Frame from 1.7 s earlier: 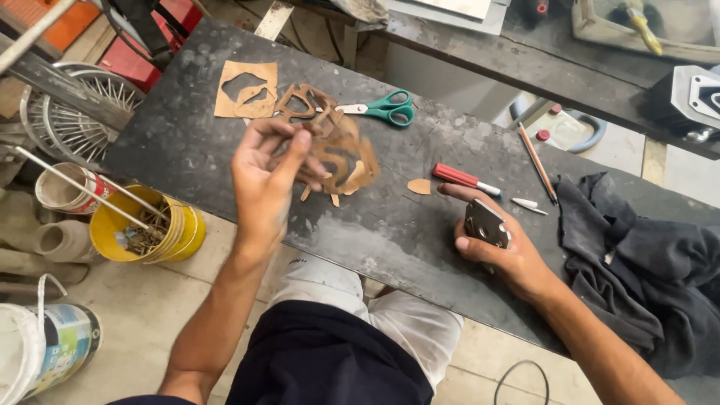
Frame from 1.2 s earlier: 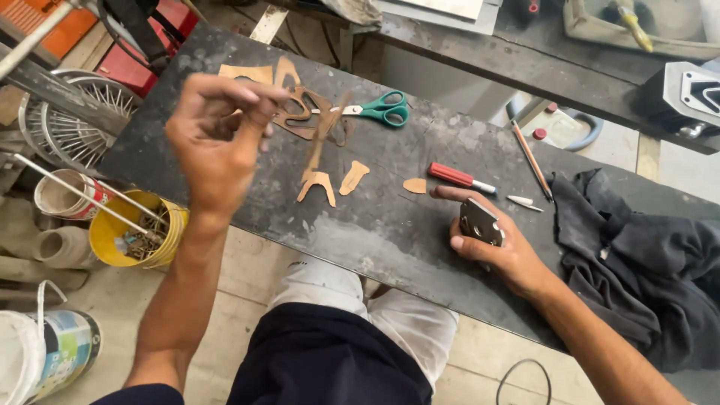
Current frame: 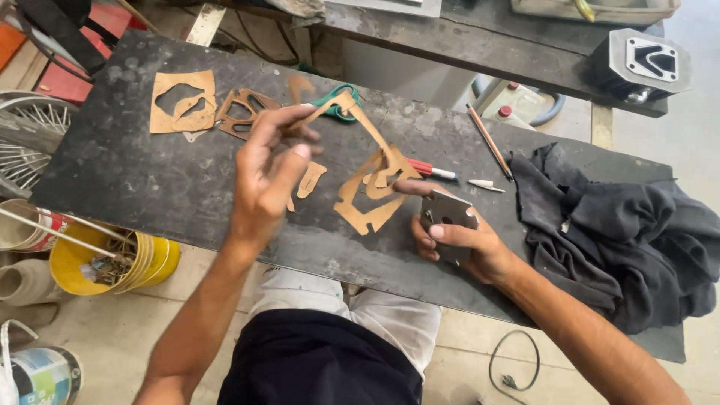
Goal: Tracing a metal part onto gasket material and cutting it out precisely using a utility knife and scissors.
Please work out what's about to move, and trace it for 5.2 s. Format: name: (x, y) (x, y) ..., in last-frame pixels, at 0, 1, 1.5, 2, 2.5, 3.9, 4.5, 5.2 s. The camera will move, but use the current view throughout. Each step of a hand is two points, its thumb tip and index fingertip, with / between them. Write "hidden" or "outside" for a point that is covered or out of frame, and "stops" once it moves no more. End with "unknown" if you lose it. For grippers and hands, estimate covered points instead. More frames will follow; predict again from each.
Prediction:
square metal valve plate: (449, 225) (447, 215) (450, 218) (449, 218) (461, 204) (410, 234) (417, 234) (417, 234)
light tan cut gasket: (372, 199) (377, 182) (377, 182) (377, 182) (377, 182) (393, 150) (432, 164) (428, 166)
dark brown old gasket: (246, 114) (246, 114) (246, 114) (242, 88) (353, 185) (386, 156) (429, 172) (426, 174)
thin tan gasket-paper offcut frame: (349, 113) hidden hidden (133, 66) stops
left hand: (308, 154)/(314, 113) (146, 98)/(129, 122) (186, 61)/(130, 20) (224, 85)/(214, 65) (385, 165)/(392, 127) (389, 136)/(380, 153) (409, 155)/(408, 175) (406, 156)/(407, 180)
right hand: (434, 232)/(398, 187) (428, 222)/(399, 173) (428, 225)/(398, 176) (429, 221)/(400, 177) (436, 204)/(421, 164) (385, 256)/(402, 212) (437, 179)/(450, 161) (451, 169)/(454, 154)

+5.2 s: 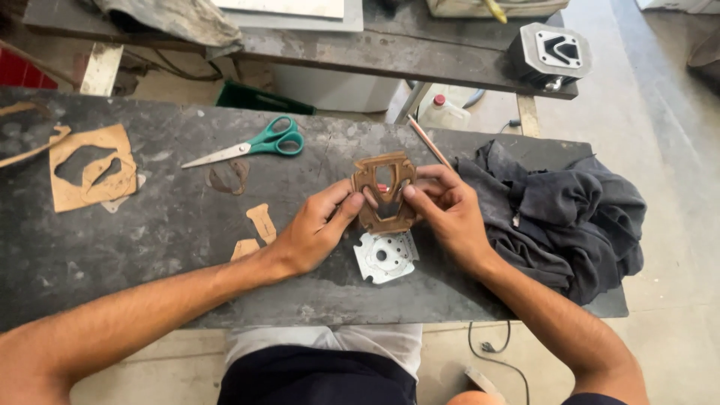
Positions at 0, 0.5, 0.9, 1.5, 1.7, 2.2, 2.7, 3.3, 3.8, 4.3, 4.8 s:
light tan cut gasket: (385, 190) (382, 194) (378, 203) (377, 215) (377, 215) (379, 212) stops
dark brown old gasket: (384, 197) (384, 199) (379, 207) (380, 219) (380, 218) (381, 215) (382, 216) (381, 215) (381, 216) (382, 216) (387, 214)
left hand: (361, 188)/(366, 209) (368, 191)/(372, 205) (371, 192)/(371, 206) (376, 204)/(366, 221) (376, 203)/(366, 222) (380, 214)/(362, 227) (380, 224)/(363, 229) (362, 199)/(365, 203) (362, 193)/(366, 203) (361, 195)/(364, 205) (368, 202)/(366, 208)
right hand: (407, 188)/(407, 172) (405, 188)/(405, 183) (399, 194)/(404, 192) (384, 205)/(391, 209) (381, 207)/(389, 211) (383, 211)/(394, 197) (384, 216)/(393, 195) (383, 217)/(398, 198) (382, 219)/(398, 198) (398, 196)/(396, 202) (402, 190)/(395, 201)

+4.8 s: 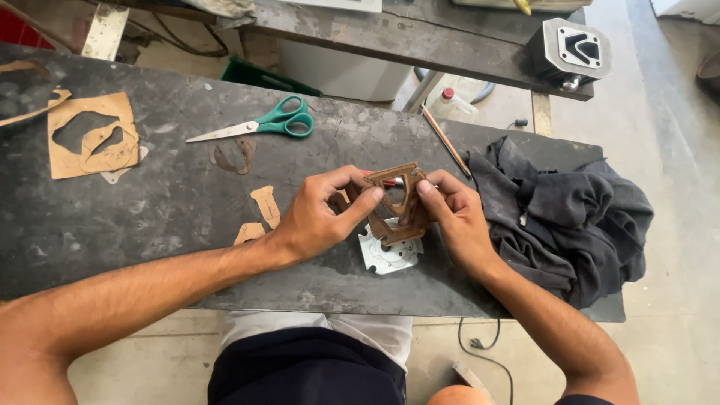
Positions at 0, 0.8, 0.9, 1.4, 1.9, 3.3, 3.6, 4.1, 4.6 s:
left hand: (380, 192)/(376, 198) (372, 185)/(371, 198) (371, 184)/(371, 197) (372, 183)/(372, 196) (371, 179)/(369, 195) (364, 178)/(366, 160) (360, 173)/(369, 164) (365, 158)/(377, 157) (370, 162)/(378, 162)
right hand: (414, 182)/(405, 193) (410, 186)/(403, 190) (410, 186)/(404, 192) (407, 188)/(404, 198) (407, 195)/(403, 197) (406, 195)/(402, 190) (410, 190)/(405, 183) (410, 191)/(412, 161) (410, 194)/(412, 166)

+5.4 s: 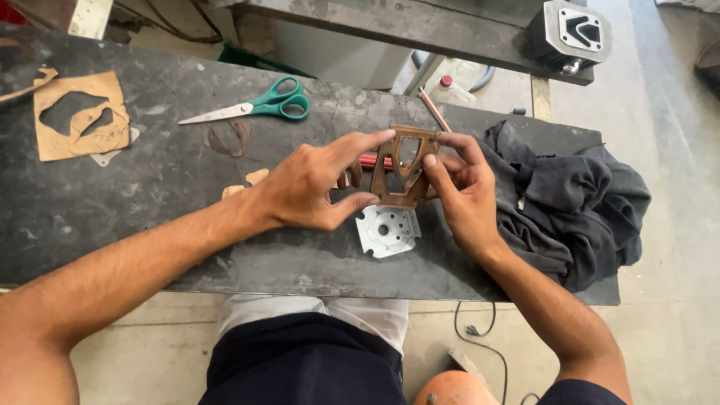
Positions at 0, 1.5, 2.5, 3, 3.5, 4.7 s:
light tan cut gasket: (403, 165) (394, 161) (395, 162) (383, 174) (390, 179) (387, 193)
dark brown old gasket: (403, 169) (394, 164) (395, 167) (383, 179) (390, 183) (387, 196)
left hand: (378, 194)/(393, 128) (377, 203)/(395, 186) (376, 172)/(361, 138) (375, 165)/(348, 182) (388, 181)/(359, 191) (392, 179)/(362, 197)
right hand: (428, 158)/(432, 137) (435, 157)/(425, 122) (422, 158)/(416, 145) (402, 174)/(396, 160) (392, 188)/(403, 170) (391, 184)/(398, 190)

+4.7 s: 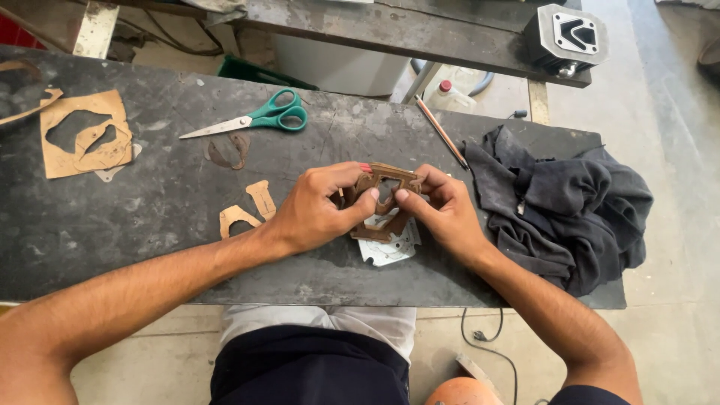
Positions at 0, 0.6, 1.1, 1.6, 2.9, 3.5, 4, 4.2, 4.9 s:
square metal valve plate: (388, 243) (388, 243) (388, 243) (388, 243) (388, 243) (388, 243) (388, 243) (379, 246) (337, 236)
light tan cut gasket: (385, 200) (384, 198) (380, 193) (391, 184) (363, 209) (372, 198) (356, 168) (344, 154) (331, 152)
dark brown old gasket: (385, 204) (397, 192) (405, 187) (474, 150) (439, 154) (438, 159) (406, 169) stops
left hand: (388, 186)/(360, 205) (374, 173)/(381, 183) (365, 170)/(376, 182) (357, 161)/(363, 179) (373, 169)/(365, 187) (358, 157)/(362, 181) (328, 130)/(342, 150) (309, 119)/(327, 136) (300, 117)/(311, 131)
right hand: (388, 191)/(396, 197) (399, 183)/(394, 177) (421, 174)/(411, 159) (495, 141)/(493, 134) (462, 141)/(461, 127) (455, 140)/(460, 125) (386, 236)/(380, 204) (385, 262)/(366, 221) (344, 268)/(350, 215)

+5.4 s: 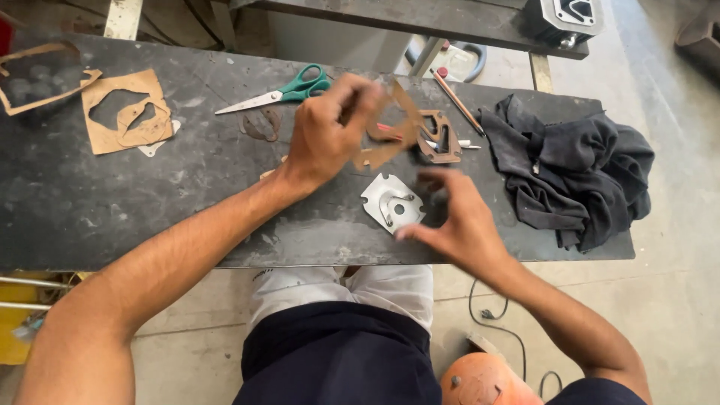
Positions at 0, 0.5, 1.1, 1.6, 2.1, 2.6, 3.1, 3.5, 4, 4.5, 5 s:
square metal valve plate: (391, 204) (391, 204) (388, 222) (387, 220) (387, 220) (387, 220) (387, 220) (387, 220) (387, 220) (401, 216) (399, 209)
light tan cut gasket: (389, 126) (446, 169) (433, 216) (392, 219) (387, 221) (388, 220) (388, 221) (403, 231) (319, 160) stops
red-handled utility knife: (395, 133) (395, 133) (395, 133) (395, 133) (395, 133) (395, 133) (395, 133) (395, 133) (400, 137) (475, 80) (431, 143)
left hand: (379, 96)/(375, 106) (415, 189)/(423, 142) (393, 251)/(381, 188) (375, 249)/(378, 220) (376, 248)/(372, 231) (379, 247)/(376, 207) (389, 257)/(380, 191) (372, 237)/(365, 222) (373, 239)/(357, 207) (412, 237)/(392, 180) (410, 231)/(383, 170)
right hand: (395, 229)/(421, 171) (482, 167)/(481, 158) (468, 209)/(471, 193) (421, 213)/(426, 194) (412, 211)/(409, 190) (398, 232)/(390, 200) (411, 229)/(405, 184) (423, 226)/(412, 203) (410, 144)/(407, 128) (472, 100)/(479, 86) (417, 166)/(417, 144)

